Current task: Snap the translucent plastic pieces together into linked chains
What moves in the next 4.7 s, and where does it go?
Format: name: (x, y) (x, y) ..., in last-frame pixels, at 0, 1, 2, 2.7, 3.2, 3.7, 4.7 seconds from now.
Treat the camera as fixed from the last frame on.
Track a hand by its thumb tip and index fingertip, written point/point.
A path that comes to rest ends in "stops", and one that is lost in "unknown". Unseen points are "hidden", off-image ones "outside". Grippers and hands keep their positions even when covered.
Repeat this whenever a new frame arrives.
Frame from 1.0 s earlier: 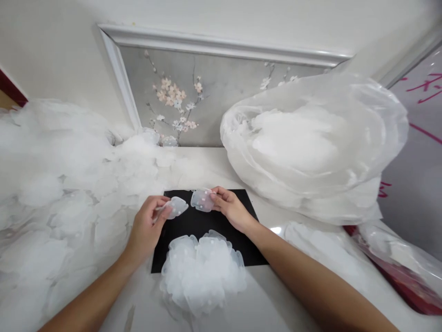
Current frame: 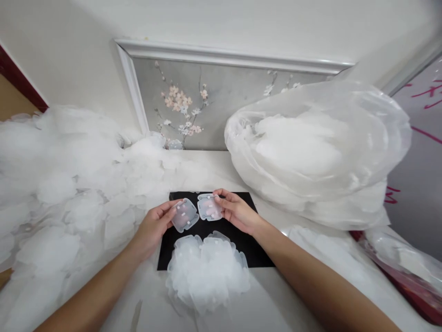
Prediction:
translucent plastic piece: hidden (158, 204) (178, 206) (179, 207) (179, 206) (179, 214) hidden
translucent plastic piece: hidden (203, 185) (209, 203) (210, 203) (212, 201) (207, 204) hidden
left hand: (179, 205)/(184, 202) (157, 208)/(159, 195) (165, 192)/(184, 197) (163, 192)/(183, 196) (161, 191)/(182, 197) (168, 197)/(174, 189) (161, 218)/(160, 209)
right hand: (215, 197)/(215, 197) (198, 186)/(196, 188) (218, 199)/(216, 194) (221, 209)/(214, 197) (217, 195)/(219, 198) (215, 196)/(214, 197) (187, 217)/(184, 218)

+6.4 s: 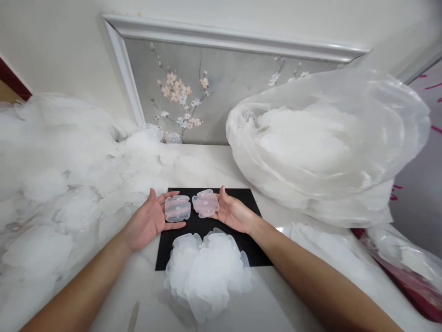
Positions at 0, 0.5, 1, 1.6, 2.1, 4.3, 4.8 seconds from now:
translucent plastic piece: (206, 204) (208, 207) (209, 206) (212, 237) hidden hidden hidden
pile of translucent plastic pieces: (208, 272) (208, 272) (208, 272) (208, 271) (207, 254) hidden hidden
large clear bag of plastic pieces: (324, 148) (324, 148) (324, 148) (324, 148) (324, 148) (316, 159) (318, 163)
left hand: (155, 186)/(179, 193) (158, 189)/(178, 198) (175, 208)/(173, 190) (192, 245)/(190, 207) (201, 291)/(203, 247) (145, 184)/(144, 172) (140, 207)/(135, 189)
right hand: (218, 184)/(203, 197) (210, 204)/(212, 202) (215, 195)/(210, 187) (203, 236)/(204, 225) (202, 304)/(205, 244) (291, 89)/(279, 92) (243, 101)/(255, 75)

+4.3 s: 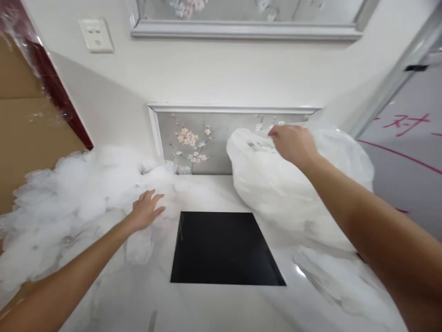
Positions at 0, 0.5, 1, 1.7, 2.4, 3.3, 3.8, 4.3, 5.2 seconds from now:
translucent plastic piece: hidden hidden hidden hidden (234, 207) (228, 215) (211, 229) (215, 232) (219, 226)
translucent plastic piece: hidden hidden hidden hidden hidden hidden hidden (186, 214) (195, 232)
left hand: (168, 205)/(167, 196) (162, 225)/(158, 210) (164, 227)/(162, 212) (167, 235)/(170, 226) (241, 323)/(248, 277) (236, 288)/(235, 293) (185, 220)/(186, 222) (189, 212)/(188, 216) (182, 209)/(198, 216)
right hand: (269, 137)/(263, 138) (237, 145)/(243, 130) (204, 178)/(201, 175) (202, 232)/(200, 220) (238, 203)/(232, 210) (227, 213)/(229, 213) (218, 230)/(214, 224) (223, 241)/(214, 215) (230, 210)/(215, 219)

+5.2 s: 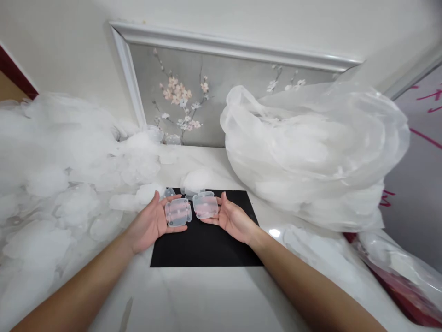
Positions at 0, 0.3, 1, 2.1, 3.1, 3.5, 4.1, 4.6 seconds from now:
translucent plastic piece: (206, 206) (205, 206) (205, 209) (206, 236) (211, 245) stops
translucent plastic piece: (178, 212) (179, 213) (179, 213) (179, 238) (181, 255) stops
left hand: (161, 189)/(182, 195) (160, 188)/(183, 196) (160, 189)/(184, 199) (184, 221)/(189, 206) (173, 206)/(175, 211) (175, 210)/(175, 197) (170, 213)/(172, 189) (173, 211)/(172, 188)
right hand: (220, 190)/(202, 199) (220, 190)/(202, 200) (220, 193)/(204, 204) (206, 221)/(202, 208) (210, 200)/(207, 205) (218, 207)/(212, 198) (221, 211)/(209, 198) (212, 205)/(211, 205)

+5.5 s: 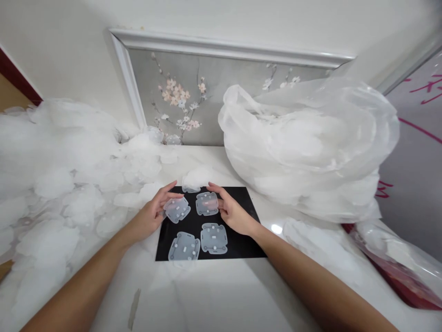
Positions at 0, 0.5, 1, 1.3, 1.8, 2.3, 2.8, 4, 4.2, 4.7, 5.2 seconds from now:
translucent plastic piece: (177, 209) (178, 209) (178, 213) (178, 212) (182, 222) (183, 248) stops
translucent plastic piece: (207, 204) (207, 200) (212, 207) (212, 206) (215, 220) (219, 246) stops
translucent plastic piece: hidden hidden hidden hidden hidden (156, 204) (165, 200) (181, 208) (182, 208) (183, 209) (177, 207)
left hand: (172, 214)/(176, 184) (176, 212)/(179, 186) (176, 199)/(178, 201) (174, 198)/(178, 200) (179, 208)/(186, 207) (156, 204)/(160, 195) (164, 195)/(167, 201) (170, 219)/(184, 194) (181, 218)/(186, 194) (179, 214)/(189, 206) (175, 197)/(180, 196)
right hand: (223, 216)/(207, 189) (215, 207)/(205, 206) (218, 192)/(212, 194) (222, 187)/(212, 194) (224, 196)/(213, 214) (200, 197)/(194, 192) (208, 192)/(213, 196) (218, 215)/(203, 192) (218, 212)/(201, 198) (216, 209)/(203, 189) (207, 207)/(202, 201)

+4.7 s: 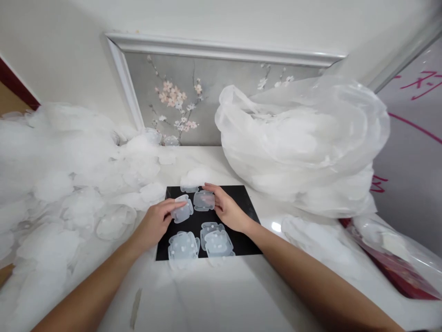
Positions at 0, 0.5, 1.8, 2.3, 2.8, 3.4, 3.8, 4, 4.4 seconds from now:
translucent plastic piece: (182, 208) (176, 207) (182, 241) (186, 246) stops
translucent plastic piece: (204, 200) (205, 195) (219, 242) stops
translucent plastic piece: hidden hidden hidden (156, 212) (173, 211) (176, 208) stops
translucent plastic piece: hidden hidden hidden (188, 183) (189, 198) (202, 200) stops
left hand: (178, 214)/(188, 206) (174, 197)/(178, 196) (172, 224)/(187, 225) (154, 199)/(156, 206) (171, 197)/(167, 205) (170, 195)/(176, 199) (168, 194)/(178, 196) (168, 194)/(180, 196) (174, 197)/(178, 190)
right hand: (215, 208)/(201, 189) (206, 207)/(201, 200) (211, 233)/(211, 231) (193, 190)/(191, 194) (197, 208)/(189, 204) (209, 190)/(210, 194) (212, 185)/(207, 192) (209, 189)/(209, 190) (205, 199)/(207, 187)

